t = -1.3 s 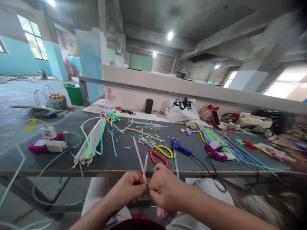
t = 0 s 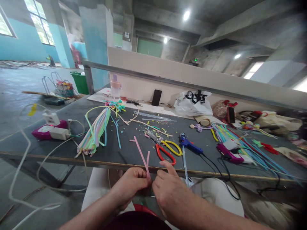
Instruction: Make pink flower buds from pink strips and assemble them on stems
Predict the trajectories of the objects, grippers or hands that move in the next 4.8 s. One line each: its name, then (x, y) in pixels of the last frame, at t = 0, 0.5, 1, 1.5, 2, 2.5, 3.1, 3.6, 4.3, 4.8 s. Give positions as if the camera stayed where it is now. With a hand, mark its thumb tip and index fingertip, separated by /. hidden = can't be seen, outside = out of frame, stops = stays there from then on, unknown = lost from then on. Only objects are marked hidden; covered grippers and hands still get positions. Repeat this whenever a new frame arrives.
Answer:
pink flower sprig with pink stems: (149, 179) (155, 187) (153, 184) (149, 182) (155, 185) (152, 182) (148, 172) (153, 176) (152, 181) (150, 177)
left hand: (154, 181)/(150, 186) (155, 184)/(153, 190) (153, 181)/(151, 184) (155, 187)/(150, 188) (157, 185)/(155, 190) (155, 183)/(153, 187) (154, 177)/(150, 182) (150, 179)/(153, 182) (152, 183)/(153, 185) (148, 178)/(148, 184)
right hand: (157, 193)/(154, 193) (160, 186)/(158, 197) (157, 190)/(158, 196) (158, 196)/(156, 197) (159, 185)/(159, 193) (155, 191)/(154, 193) (154, 183)/(154, 186) (154, 181)/(157, 194) (152, 190)/(156, 197) (157, 183)/(159, 192)

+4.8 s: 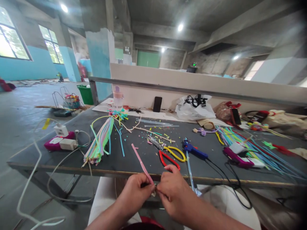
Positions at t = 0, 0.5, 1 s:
pink flower sprig with pink stems: (153, 185) (156, 187) (157, 190)
left hand: (152, 186)/(152, 192) (159, 187)/(154, 191) (159, 188)/(157, 193)
right hand: (160, 191)/(163, 201) (158, 188)/(163, 201) (160, 196)/(160, 206)

